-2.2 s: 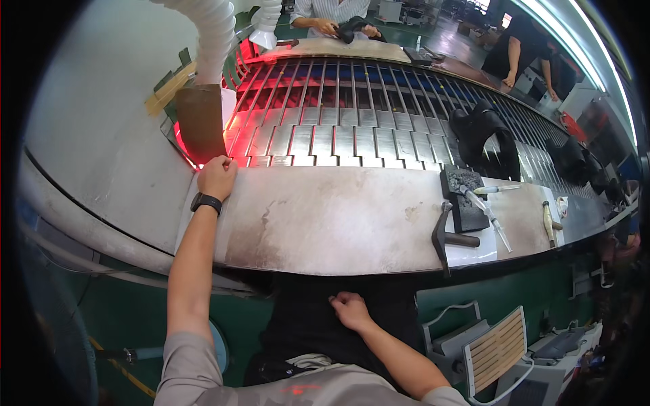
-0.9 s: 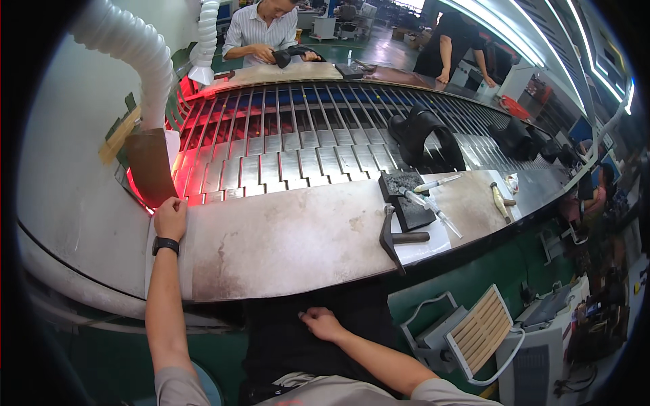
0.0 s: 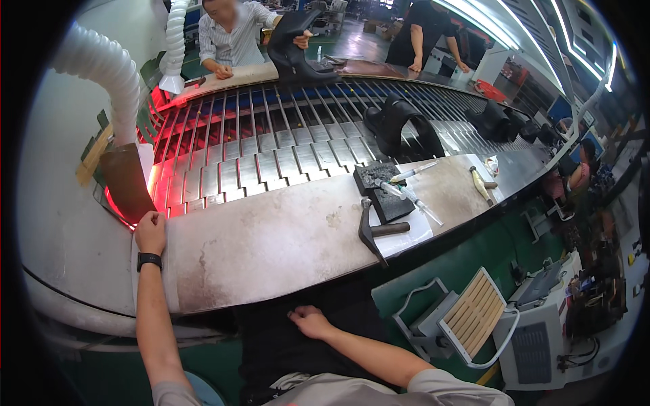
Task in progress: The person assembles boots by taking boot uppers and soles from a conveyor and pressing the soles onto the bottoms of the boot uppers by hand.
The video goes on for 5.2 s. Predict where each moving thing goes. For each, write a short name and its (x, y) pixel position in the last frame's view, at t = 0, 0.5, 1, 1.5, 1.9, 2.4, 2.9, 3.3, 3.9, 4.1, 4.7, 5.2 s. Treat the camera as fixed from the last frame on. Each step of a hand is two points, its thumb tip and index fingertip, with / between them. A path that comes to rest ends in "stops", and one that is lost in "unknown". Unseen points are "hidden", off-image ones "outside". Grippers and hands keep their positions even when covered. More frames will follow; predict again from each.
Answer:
right hand: (289, 312)/(295, 318) (290, 313)/(296, 319) (289, 312)/(296, 320) (289, 313)/(297, 321) (288, 313)/(297, 321) (290, 313)/(300, 323) (292, 313)/(301, 322) (292, 311)/(299, 318) (300, 318)/(307, 320) (308, 328)/(309, 326) stops

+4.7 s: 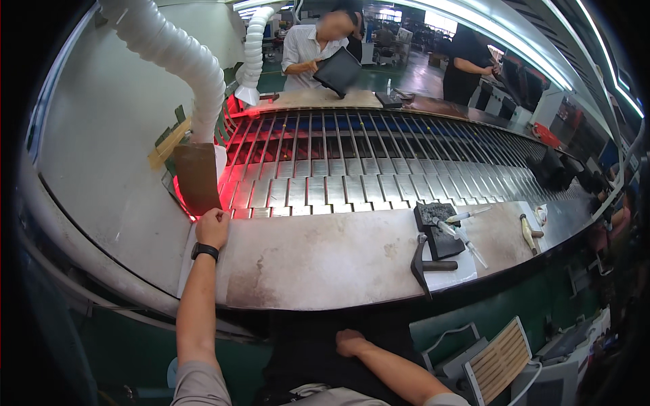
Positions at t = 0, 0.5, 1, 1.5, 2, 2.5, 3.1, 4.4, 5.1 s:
left hand: (226, 213)/(223, 217) (224, 212)/(220, 217) (224, 212)/(220, 215) (225, 211)/(221, 215) (221, 211)/(217, 217) (219, 211)/(215, 216) (220, 213)/(217, 216) (219, 212)/(213, 213) (219, 217)/(212, 198)
right hand: (341, 346)/(341, 343) (340, 345)/(341, 343) (338, 347)/(339, 344) (340, 347)/(341, 345) (338, 347)/(337, 346) (336, 347)/(337, 345) (336, 347)/(337, 346) (339, 349)/(341, 347) (331, 348)/(325, 339)

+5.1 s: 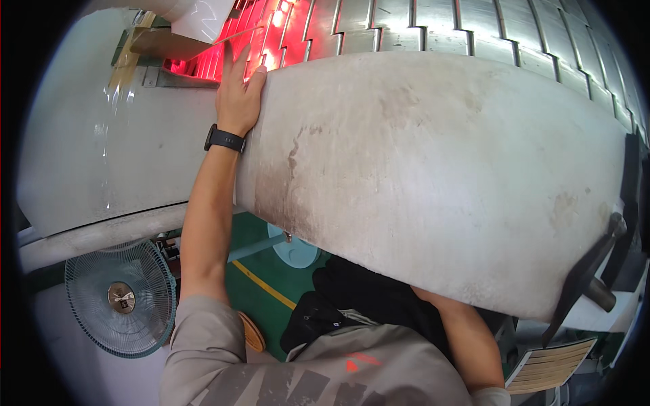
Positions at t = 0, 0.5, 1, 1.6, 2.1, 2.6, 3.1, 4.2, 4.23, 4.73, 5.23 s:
brown flexible flap: (178, 44) (183, 48) (192, 39) stops
left hand: (263, 67)/(249, 44) (258, 71)/(258, 71) (272, 67)/(272, 70) (284, 69)/(274, 58) stops
right hand: (418, 265)/(418, 247) (403, 263)/(400, 246) (387, 240)/(385, 228) (397, 253)/(401, 248) (385, 258)/(400, 252) (383, 262)/(398, 256) (369, 264)/(379, 249) (380, 257)/(396, 239) (380, 258)/(395, 240) (380, 260)/(393, 244) (380, 261)/(393, 245)

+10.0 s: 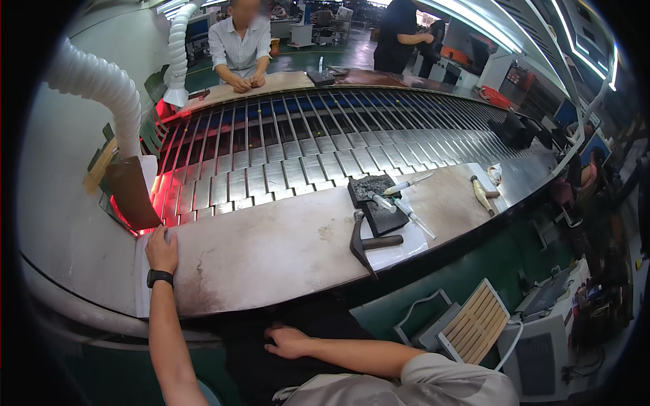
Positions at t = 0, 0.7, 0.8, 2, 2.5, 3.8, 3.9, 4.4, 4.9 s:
right hand: (267, 346)/(269, 337) (263, 347)/(265, 337) (263, 347)/(265, 337) (260, 347)/(263, 337) (260, 347)/(263, 337) (257, 345)/(260, 335) (256, 344)/(259, 335) (253, 345)/(256, 335) (250, 344)/(253, 335)

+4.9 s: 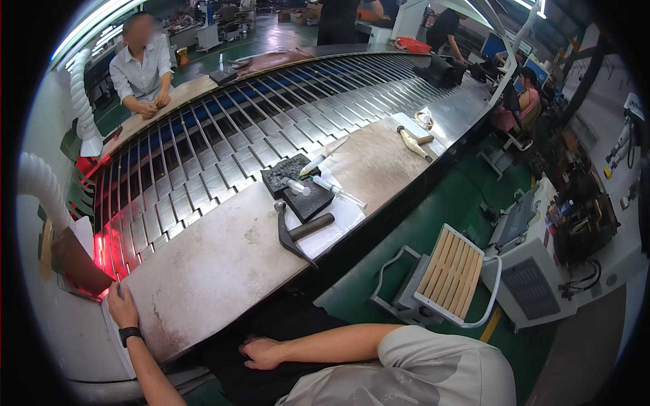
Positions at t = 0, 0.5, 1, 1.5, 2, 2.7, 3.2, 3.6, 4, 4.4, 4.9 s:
right hand: (248, 364)/(248, 354) (246, 365)/(247, 356) (247, 366)/(248, 356) (248, 365)/(249, 355) (250, 365)/(249, 355) (255, 365)/(253, 354) (255, 370)/(250, 360) (262, 282)/(254, 269) (259, 279)/(257, 267) (260, 274)/(261, 264) (260, 268)/(262, 260)

